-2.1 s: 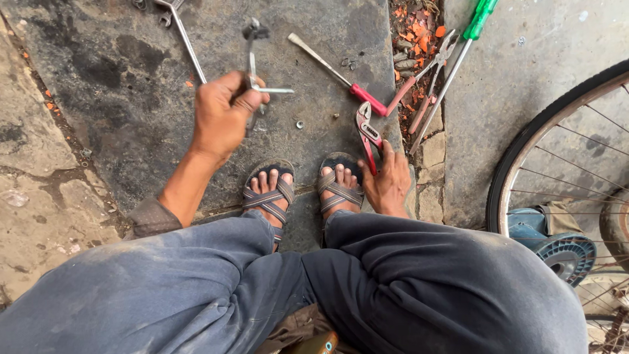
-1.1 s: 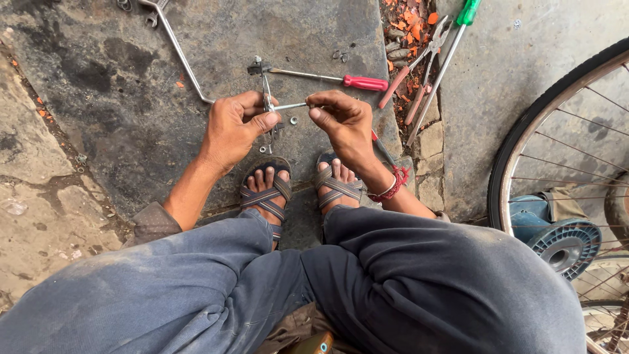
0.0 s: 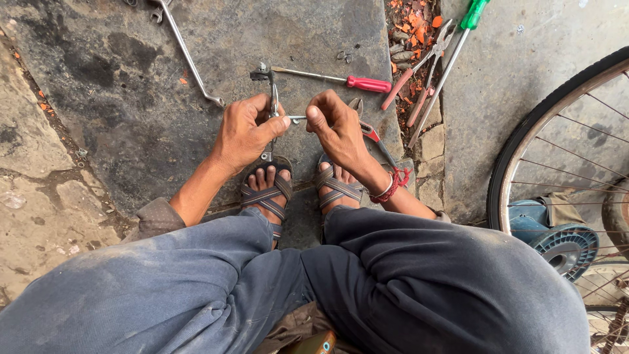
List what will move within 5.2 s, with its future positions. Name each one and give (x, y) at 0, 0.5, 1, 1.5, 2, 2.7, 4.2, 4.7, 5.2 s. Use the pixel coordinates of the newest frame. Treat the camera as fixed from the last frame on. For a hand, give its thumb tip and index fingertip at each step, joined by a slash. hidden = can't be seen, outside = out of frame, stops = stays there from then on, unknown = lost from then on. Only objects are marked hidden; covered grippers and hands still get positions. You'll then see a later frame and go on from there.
small metal nut: (309, 117) (307, 117) (307, 118) (303, 119) (300, 119) (300, 120) (292, 121) (288, 121) hidden
left hand: (287, 120)/(282, 123) (282, 118)/(280, 123) (283, 119)/(278, 122) (282, 122)/(277, 124) (278, 121)/(273, 122) stops
right hand: (313, 111)/(314, 119) (303, 113)/(304, 126) (300, 138)/(305, 114) (299, 119)/(311, 125) (292, 127)/(305, 110) (300, 131)/(308, 109) (293, 123)/(300, 92) (294, 113)/(283, 99) (296, 111)/(293, 83)

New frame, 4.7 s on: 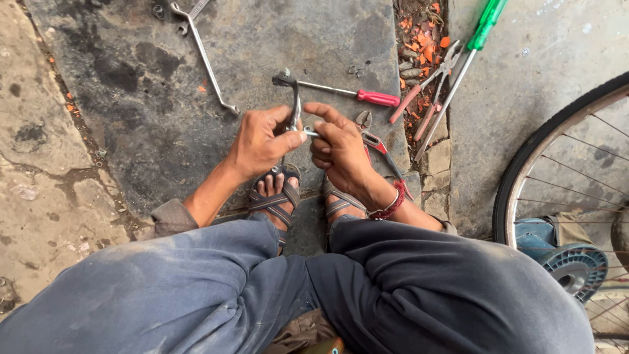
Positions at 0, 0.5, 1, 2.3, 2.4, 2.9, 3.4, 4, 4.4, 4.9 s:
bicycle brake caliper: (296, 116) (289, 115) (289, 117) (300, 121) (299, 121) (292, 127) (291, 125) (293, 127) (298, 128) (292, 117)
left hand: (300, 133)/(294, 133) (300, 132)/(294, 131) (299, 130)/(294, 132) (300, 114)/(302, 121) (302, 119)/(298, 125) (296, 117)/(290, 121) (293, 116)/(290, 120) (295, 115)/(290, 121) (302, 120)/(296, 123) (293, 108)/(291, 121)
right hand: (316, 125)/(305, 110) (318, 123)/(316, 95) (314, 128)/(331, 95) (304, 152)/(330, 80) (299, 163)/(315, 93) (296, 166)/(311, 99) (298, 161)/(327, 86) (300, 160)/(323, 90) (305, 139)/(323, 102) (311, 132)/(331, 82)

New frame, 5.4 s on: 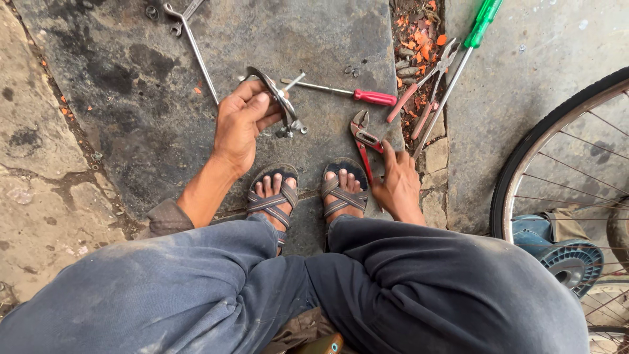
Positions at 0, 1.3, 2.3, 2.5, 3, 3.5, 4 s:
red-handled groove-joint pliers: (368, 142) (386, 148) (330, 135) (328, 135) stops
small open-ended spanner: (192, 8) (192, 8) (192, 8) (192, 8) (192, 8) outside outside
left hand: (263, 93)/(274, 89) (291, 109)/(290, 82) (285, 102)/(276, 88) (285, 104)/(277, 91) (284, 105)/(276, 93) outside outside
right hand: (373, 180)/(386, 138) (390, 185)/(391, 178) (338, 174)/(334, 145) (332, 177)/(333, 144) (327, 194)/(321, 173) (334, 199)/(325, 172) (333, 196)/(326, 172)

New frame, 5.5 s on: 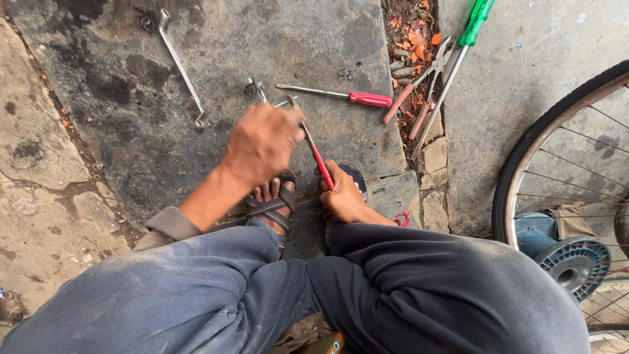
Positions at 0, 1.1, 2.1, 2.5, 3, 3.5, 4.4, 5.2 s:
bicycle brake caliper: (261, 98) (268, 113) (264, 113) (266, 114) (265, 124) (262, 126) (259, 129) (257, 121)
red-handled groove-joint pliers: (313, 144) (309, 144) (306, 144) (307, 144) (304, 146) stops
small open-ended spanner: hidden (245, 86) (238, 77) (244, 94) (252, 109) (250, 114) (246, 124) (227, 93)
left hand: (302, 130)/(300, 116) (272, 80)/(260, 76) (257, 78)/(247, 61) (270, 86)/(258, 84) (266, 94)/(259, 94) (257, 116)/(260, 121) (271, 118)/(254, 117) (258, 87)/(241, 86)

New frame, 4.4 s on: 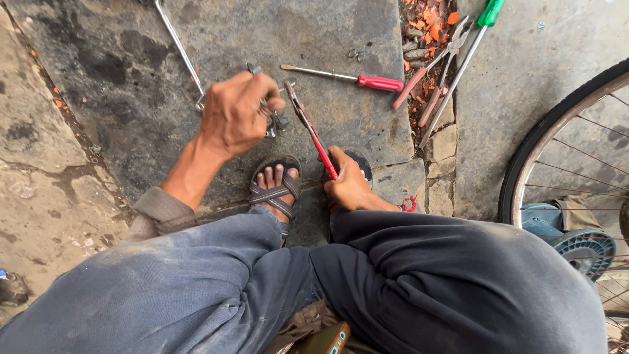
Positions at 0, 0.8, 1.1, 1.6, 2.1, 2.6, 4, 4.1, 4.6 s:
bicycle brake caliper: (269, 108) (267, 100) (274, 115) (271, 111) (267, 98) (280, 82) (277, 85) (261, 80) (266, 88)
red-handled groove-joint pliers: (311, 131) (311, 129) (312, 130) (311, 131) (319, 125) (327, 119) (324, 121) (335, 117) (352, 122)
small open-ended spanner: (263, 102) (248, 66) (253, 77) (262, 93) (247, 61) hidden hidden hidden hidden
left hand: (286, 97)/(268, 96) (275, 64)/(257, 63) (284, 100)/(281, 105) (286, 92)/(268, 91) (270, 61)/(265, 63) (270, 136)/(210, 45) (278, 123)/(250, 71) (275, 114)/(248, 71) (284, 131)/(263, 81)
right hand: (330, 187)/(323, 161) (329, 186)/(320, 161) (329, 186)/(320, 161) (329, 188)/(322, 163) (328, 185)/(319, 159) (344, 187)/(321, 159) (329, 195)/(317, 141) (335, 191)/(323, 136) (353, 189)/(339, 137)

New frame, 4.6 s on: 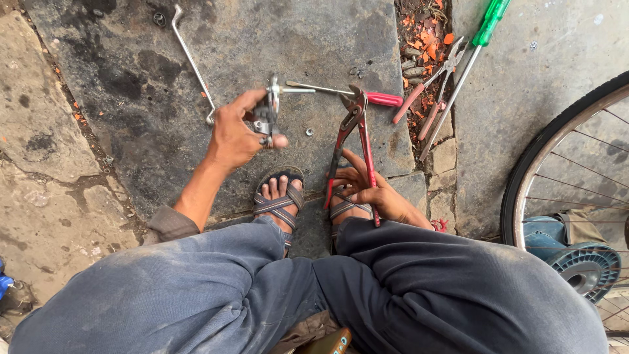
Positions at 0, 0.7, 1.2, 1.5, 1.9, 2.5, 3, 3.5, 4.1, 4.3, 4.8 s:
bicycle brake caliper: (273, 103) (296, 110) (306, 101) (297, 107) (294, 112) (302, 112) (271, 130) (270, 128) (280, 112) (287, 97) (288, 95)
red-handled groove-joint pliers: (356, 136) (353, 114) (355, 109) (355, 109) (355, 109) (355, 109) (355, 109) (355, 109) (355, 109) (355, 109) (365, 112)
left hand: (290, 144)/(270, 97) (288, 143)/(272, 74) (300, 134)/(264, 73) (302, 138)/(253, 71) (304, 138)/(261, 79) (302, 132)/(258, 78) (295, 123)/(248, 93) (298, 125)/(244, 93) (289, 111)/(253, 73) (273, 113)/(260, 64) (249, 113)/(259, 65)
right hand: (357, 201)/(343, 151) (367, 158)/(381, 128) (334, 157)/(342, 128) (322, 147)/(318, 132) (313, 155)/(312, 131) (308, 149)/(317, 126) (348, 152)/(356, 115) (390, 181)/(379, 128) (383, 177)/(381, 125) (388, 176)/(384, 122) (394, 155)/(399, 142)

